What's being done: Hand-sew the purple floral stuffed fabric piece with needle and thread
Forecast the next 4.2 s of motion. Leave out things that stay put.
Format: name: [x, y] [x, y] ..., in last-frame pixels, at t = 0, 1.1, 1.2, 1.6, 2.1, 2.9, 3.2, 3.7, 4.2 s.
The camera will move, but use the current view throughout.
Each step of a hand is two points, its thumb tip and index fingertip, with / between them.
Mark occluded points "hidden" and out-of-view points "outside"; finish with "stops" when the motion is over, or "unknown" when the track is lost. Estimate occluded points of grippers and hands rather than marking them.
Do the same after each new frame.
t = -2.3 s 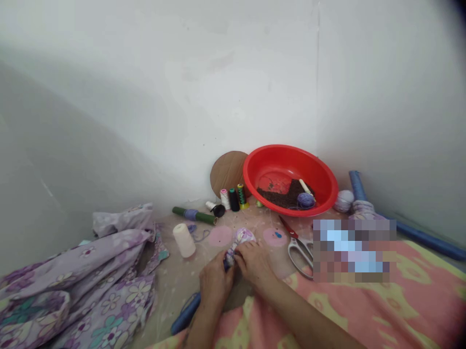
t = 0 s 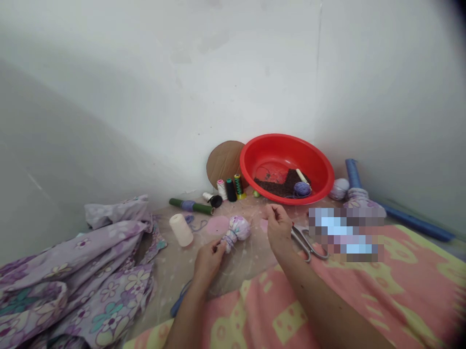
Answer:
sewing needle with thread: [268, 207] [261, 211] [265, 209] [268, 208] [272, 204] [236, 236] [236, 235] [233, 242] [231, 244]
right hand: [268, 208]/[266, 211] [263, 213]/[260, 216] [266, 210]/[265, 214] [270, 210]/[270, 216] [275, 208]/[275, 203] [239, 239]/[233, 235] [241, 241]/[234, 234] [239, 246]/[232, 242] [238, 248]/[230, 244]

